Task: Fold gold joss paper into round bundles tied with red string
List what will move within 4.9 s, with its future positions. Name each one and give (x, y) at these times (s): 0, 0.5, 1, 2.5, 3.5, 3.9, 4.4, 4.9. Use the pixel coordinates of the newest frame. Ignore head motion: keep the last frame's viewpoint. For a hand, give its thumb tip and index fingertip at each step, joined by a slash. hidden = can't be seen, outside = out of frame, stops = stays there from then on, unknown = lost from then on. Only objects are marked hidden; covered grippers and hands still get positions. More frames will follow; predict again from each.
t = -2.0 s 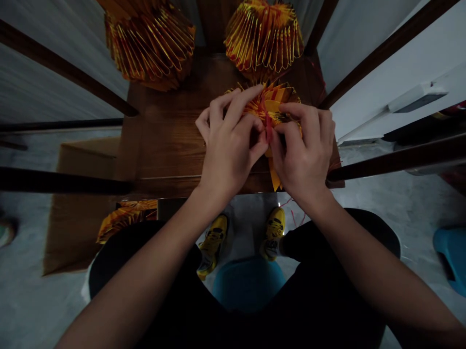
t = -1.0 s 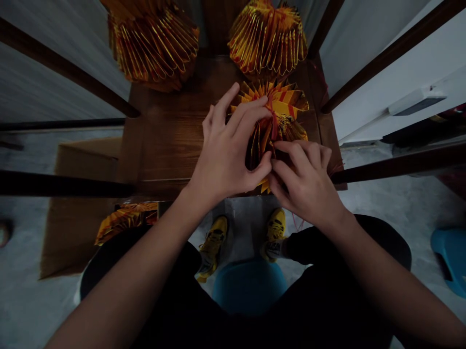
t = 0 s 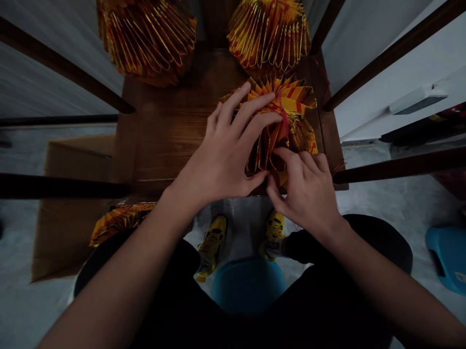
left hand: (261, 172)/(284, 123) (276, 166)/(275, 145) (263, 159)/(284, 136) (261, 159)/(282, 127) (263, 160)/(284, 130) (269, 163)/(289, 128) (270, 160)/(290, 115) (284, 163)/(290, 111)
right hand: (273, 176)/(271, 153) (284, 185)/(277, 166) (290, 165)/(282, 166) (288, 132)/(279, 135) (289, 129)/(285, 144) (286, 123)/(281, 133) (288, 147)/(286, 133) (294, 176)/(284, 162)

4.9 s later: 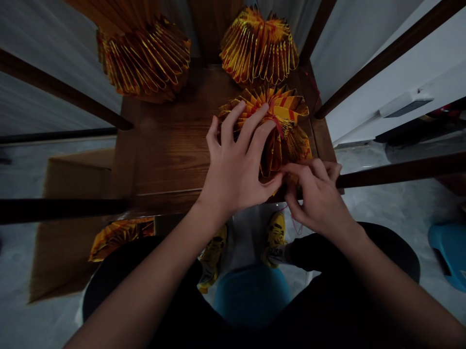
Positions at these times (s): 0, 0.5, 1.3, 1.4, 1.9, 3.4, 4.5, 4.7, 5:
left hand: (279, 172)/(282, 125) (274, 167)/(286, 138) (265, 168)/(275, 143) (265, 167)/(275, 143) (270, 172)/(277, 148) (270, 162)/(284, 134) (264, 167)/(279, 139) (264, 166)/(279, 135) (265, 167)/(281, 132)
right hand: (290, 184)/(280, 171) (283, 176)/(279, 172) (283, 151)/(280, 155) (282, 150)/(278, 157) (279, 145)/(275, 153) (285, 174)/(280, 170) (279, 147)/(277, 162) (273, 154)/(274, 169) (278, 146)/(277, 163)

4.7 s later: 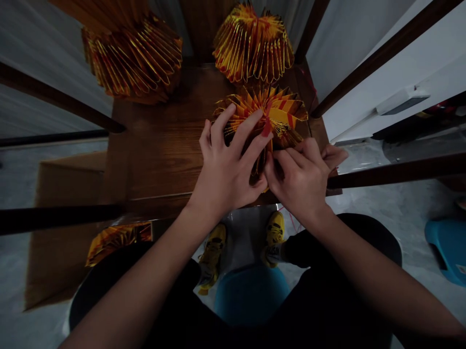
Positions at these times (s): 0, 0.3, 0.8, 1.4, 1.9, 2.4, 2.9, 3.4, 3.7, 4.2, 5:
left hand: (260, 168)/(275, 136) (261, 169)/(277, 133) (263, 170)/(276, 127) (268, 172)/(276, 126) (274, 166)/(274, 119) (256, 167)/(275, 129) (255, 167)/(271, 137) (252, 165)/(272, 127) (253, 166)/(274, 124) (276, 164)/(272, 118) (257, 165)/(271, 118)
right hand: (269, 156)/(271, 171) (274, 148)/(274, 165) (281, 151)/(276, 161) (280, 151)/(275, 158) (289, 176)/(280, 173) (286, 177)/(268, 173) (278, 170)/(270, 169) (276, 150)/(277, 160) (269, 147)/(268, 156) (286, 173)/(268, 168) (286, 174)/(270, 169)

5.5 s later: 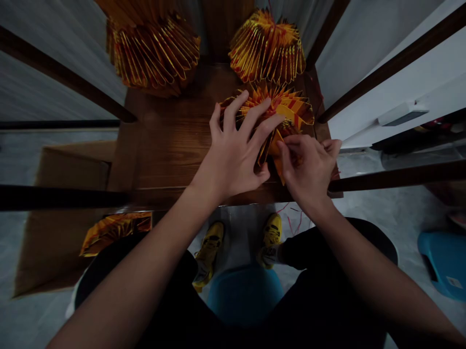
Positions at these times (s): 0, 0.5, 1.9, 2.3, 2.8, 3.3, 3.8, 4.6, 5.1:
left hand: (260, 162)/(282, 118) (268, 163)/(285, 120) (277, 161)/(287, 114) (268, 164)/(287, 120) (272, 165)/(286, 121) (264, 163)/(286, 114) (266, 163)/(283, 119) (276, 164)/(287, 117) (269, 165)/(285, 117)
right hand: (281, 142)/(282, 148) (282, 134)/(276, 147) (296, 172)/(286, 165) (290, 178)/(272, 173) (282, 177)/(270, 171) (283, 149)/(282, 156) (279, 136)/(273, 134) (288, 156)/(284, 158) (279, 145)/(271, 146)

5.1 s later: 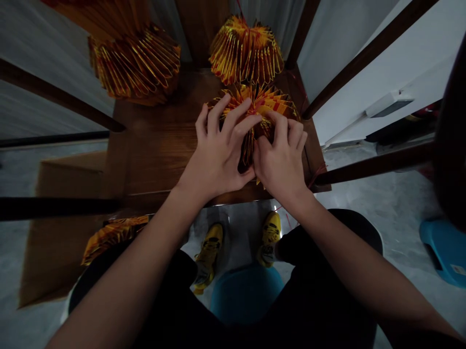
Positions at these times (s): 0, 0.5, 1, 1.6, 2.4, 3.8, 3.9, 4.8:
left hand: (254, 164)/(261, 117) (252, 164)/(264, 118) (250, 165)/(265, 119) (253, 163)/(266, 118) (268, 163)/(265, 115) (251, 165)/(260, 134) (251, 164)/(259, 131) (249, 163)/(262, 125)
right hand: (261, 145)/(256, 146) (260, 143)/(257, 144) (260, 144)/(257, 142) (261, 146)/(261, 146) (278, 169)/(269, 160) (273, 152)/(275, 159) (271, 153)/(271, 161) (260, 148)/(257, 153)

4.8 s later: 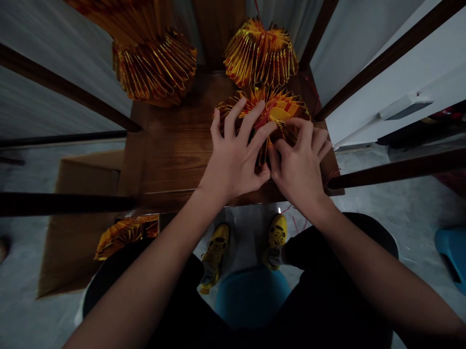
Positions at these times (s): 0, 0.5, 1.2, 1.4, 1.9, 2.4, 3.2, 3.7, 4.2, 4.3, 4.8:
left hand: (262, 163)/(278, 125) (275, 164)/(277, 127) (268, 166)/(277, 132) (263, 166)/(274, 133) (261, 165)/(277, 128) (263, 166)/(279, 126) (271, 157)/(278, 126) (271, 161)/(279, 127) (267, 160)/(281, 126) (267, 161)/(281, 126) (274, 159)/(282, 125)
right hand: (275, 148)/(271, 154) (282, 173)/(270, 167) (283, 171)/(277, 164) (281, 165)/(279, 164) (277, 151)/(274, 156) (274, 146)/(271, 150) (291, 170)/(279, 164) (285, 163)/(277, 163) (275, 149)/(272, 158) (275, 148)/(269, 158) (282, 152)/(276, 155)

